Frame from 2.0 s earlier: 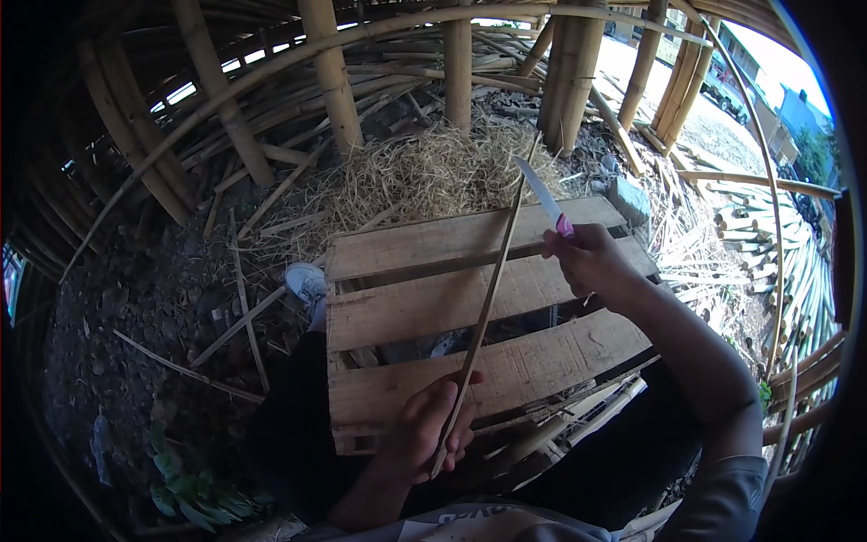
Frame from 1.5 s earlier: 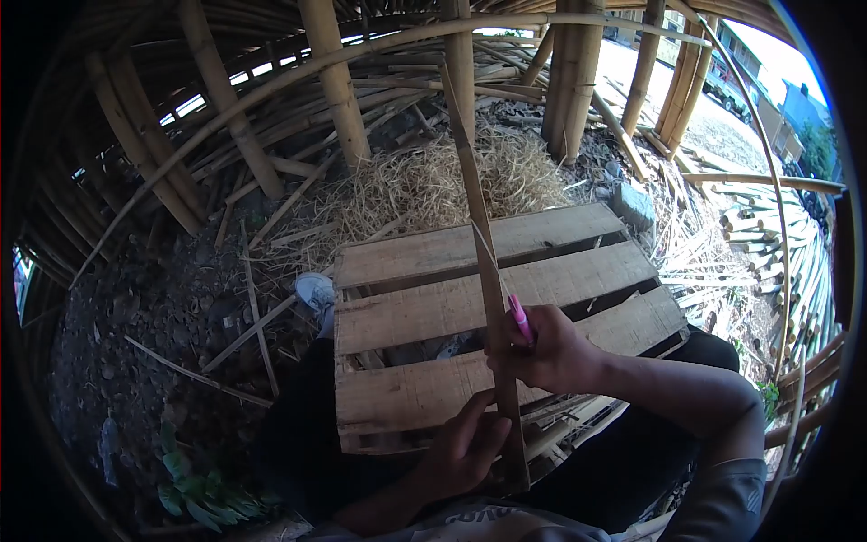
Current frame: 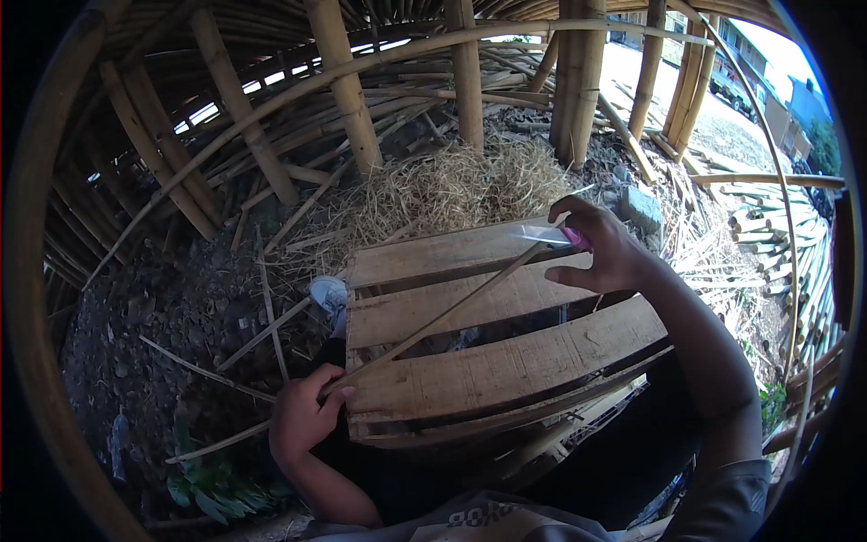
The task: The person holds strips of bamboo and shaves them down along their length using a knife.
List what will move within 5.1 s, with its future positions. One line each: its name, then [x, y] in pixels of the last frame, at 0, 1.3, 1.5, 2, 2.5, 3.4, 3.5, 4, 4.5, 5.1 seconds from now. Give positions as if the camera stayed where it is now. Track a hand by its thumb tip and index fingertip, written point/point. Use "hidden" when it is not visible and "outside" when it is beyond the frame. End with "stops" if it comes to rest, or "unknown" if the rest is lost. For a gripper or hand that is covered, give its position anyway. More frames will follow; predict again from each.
long thin bamboo strip: [390, 355] [397, 323] [429, 338] [516, 319] [536, 317] [534, 334] [540, 327] [541, 313] [537, 314] [525, 312]
knife with pink handle: [559, 237] [508, 301] [574, 251] [603, 202] [583, 229] [577, 255] [576, 271] [567, 244] [547, 299] [550, 298]
left hand: [352, 390]/[341, 380] [372, 367]/[372, 379] [410, 365]/[413, 376] [506, 391]/[503, 394] [525, 355]/[519, 333] [532, 355]/[538, 317] [536, 353]/[540, 317] [531, 340]/[527, 305] [528, 335]/[531, 305] [521, 339]/[528, 303]
right hand: [563, 260]/[570, 250] [542, 318]/[528, 292] [590, 277]/[584, 253] [588, 223]/[601, 222] [551, 255]/[566, 251] [572, 280]/[567, 256] [572, 293]/[564, 280] [580, 256]/[577, 250] [559, 308]/[572, 307] [557, 303]/[574, 309]

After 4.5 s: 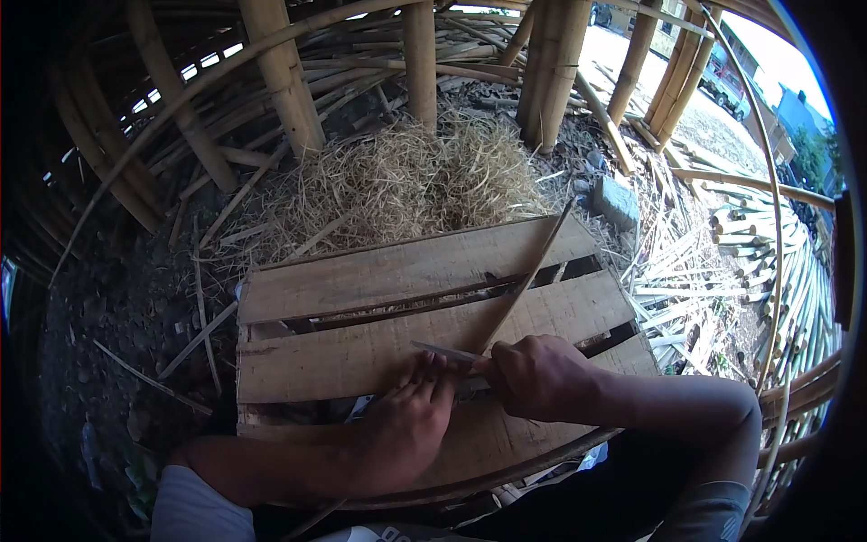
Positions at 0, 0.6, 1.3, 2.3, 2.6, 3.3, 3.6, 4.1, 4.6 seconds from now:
long thin bamboo strip: [459, 375] [442, 374] [490, 367] [455, 379] [454, 381] [452, 381] [457, 380] [454, 378] [451, 374]
knife with pink handle: [473, 359] [481, 351] [533, 261] [477, 340] [470, 361] [484, 331] [474, 353] [496, 305] [530, 272]
left hand: [443, 404]/[452, 363] [434, 408]/[446, 362] [468, 391]/[489, 414] [451, 399]/[445, 425] [453, 394]/[452, 417] [455, 393]/[452, 415] [461, 392]/[455, 416] [460, 385]/[452, 408] [453, 385]/[449, 406]
right hand: [488, 373]/[507, 371] [490, 360]/[514, 366] [516, 289]/[540, 314] [490, 353]/[509, 348] [485, 372]/[511, 366] [494, 348]/[517, 344] [492, 358]/[512, 357] [507, 320]/[527, 313] [535, 269]/[555, 275]

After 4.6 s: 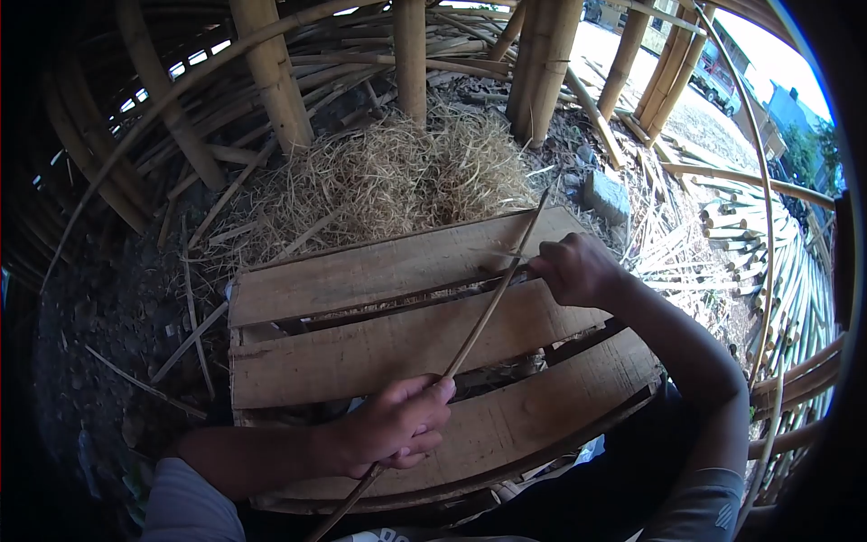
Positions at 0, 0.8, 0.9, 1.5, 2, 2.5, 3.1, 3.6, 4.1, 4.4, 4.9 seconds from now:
knife with pink handle: [526, 267] [522, 268] [486, 327] [480, 332] [503, 288] [552, 217] [535, 253] [570, 213] [499, 297] [520, 274] [515, 280]
right hand: [531, 264]/[550, 270] [529, 270]/[549, 277] [504, 311]/[527, 315] [498, 337]/[527, 337] [514, 296]/[542, 302] [550, 225]/[570, 234] [546, 248]/[557, 248] [571, 219]/[589, 232] [511, 307]/[526, 304] [528, 290]/[546, 293] [531, 285]/[550, 290]

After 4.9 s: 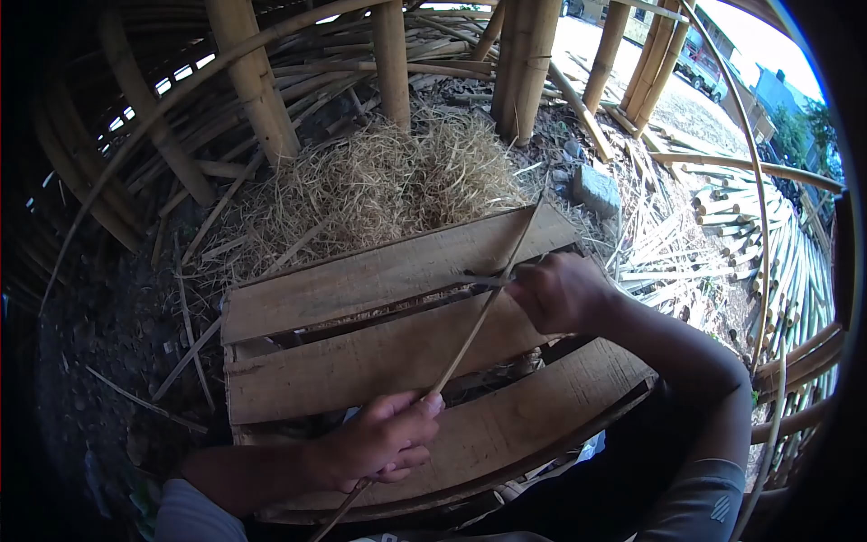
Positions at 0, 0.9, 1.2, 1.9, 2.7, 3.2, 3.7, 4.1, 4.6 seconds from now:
long thin bamboo strip: [446, 377] [444, 374] [445, 375] [451, 376] [445, 372] [438, 373] [434, 370] [428, 372] [429, 374]
knife with pink handle: [501, 282] [494, 293] [514, 257] [465, 352] [477, 309] [513, 251] [485, 285] [452, 343] [500, 253]
left hand: [439, 397]/[434, 424] [438, 388]/[436, 415] [440, 391]/[440, 419] [431, 395]/[443, 416] [434, 387]/[441, 408] [429, 382]/[437, 406] [423, 380]/[430, 409] [420, 370]/[429, 399] [418, 369]/[428, 401]
right hand: [517, 285]/[538, 290] [509, 301]/[530, 297] [518, 263]/[539, 275] [485, 361]/[516, 359] [489, 320]/[514, 319] [516, 254]/[536, 259] [499, 291]/[525, 292] [470, 349]/[499, 347] [501, 262]/[526, 269]

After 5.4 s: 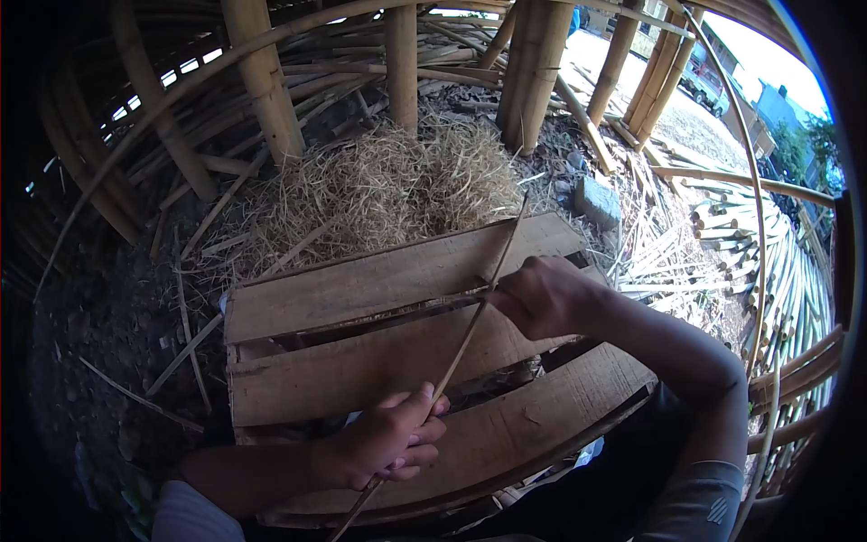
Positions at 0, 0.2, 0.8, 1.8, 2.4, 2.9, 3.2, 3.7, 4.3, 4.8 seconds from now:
long thin bamboo strip: [446, 378] [445, 378] [448, 377] [444, 415] [398, 448] [382, 450] [372, 440] [388, 385] [389, 378] [365, 362]
knife with pink handle: [488, 295] [487, 288] [510, 269] [541, 230] [395, 439] [388, 431] [400, 375] [544, 277] [468, 332] [442, 336]
left hand: [432, 383]/[442, 415] [430, 382]/[439, 413] [436, 377]/[443, 410] [422, 434]/[431, 467] [362, 496]/[382, 512] [343, 499]/[363, 513] [349, 515]/[366, 508] [404, 400]/[407, 360] [420, 365]/[399, 370] [407, 354]/[390, 355]
right hand: [502, 287]/[530, 293] [494, 293]/[526, 297] [517, 274]/[542, 275] [546, 238]/[568, 254] [413, 435]/[432, 424] [395, 447]/[430, 442] [415, 394]/[455, 392] [549, 285]/[568, 305] [483, 355]/[479, 342] [455, 360]/[459, 345]

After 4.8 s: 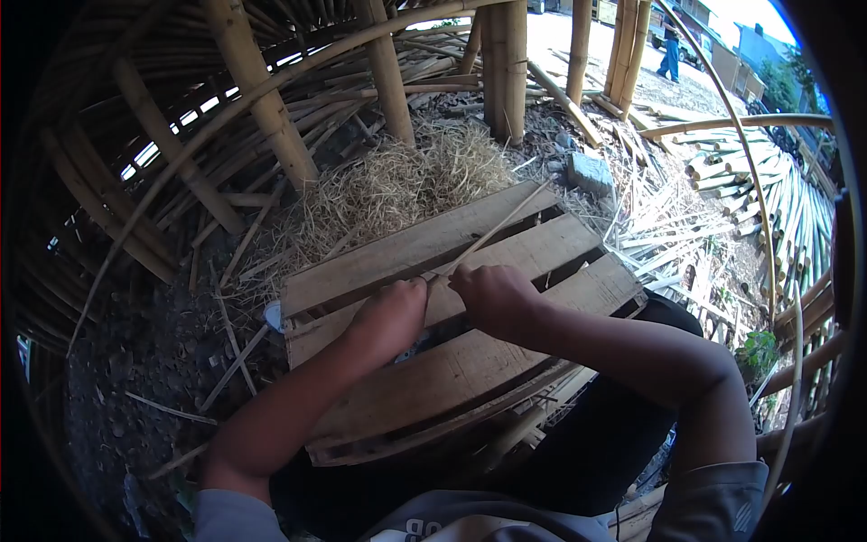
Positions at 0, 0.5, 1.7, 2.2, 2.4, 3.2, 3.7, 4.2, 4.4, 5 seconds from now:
long thin bamboo strip: [396, 309] [395, 331] [392, 338] [378, 350] [374, 359] [384, 378] [393, 374] stops
knife with pink handle: [450, 278] [452, 276] [455, 278] [476, 245] [472, 256] [468, 286] [460, 309] [513, 235] [458, 308] [484, 265]
left hand: [426, 296]/[414, 302] [415, 316]/[413, 316] [419, 313]/[407, 324] [397, 338]/[383, 351] [389, 351]/[377, 363] [400, 370]/[387, 378] [404, 371]/[390, 381] stops
right hand: [463, 295]/[464, 284] [468, 301]/[457, 282] [466, 287]/[467, 280] [501, 258]/[492, 247] [492, 275]/[484, 266] [475, 294]/[482, 283] [483, 315]/[480, 307] [516, 253]/[511, 242] [480, 300]/[475, 292] [503, 273]/[500, 266]

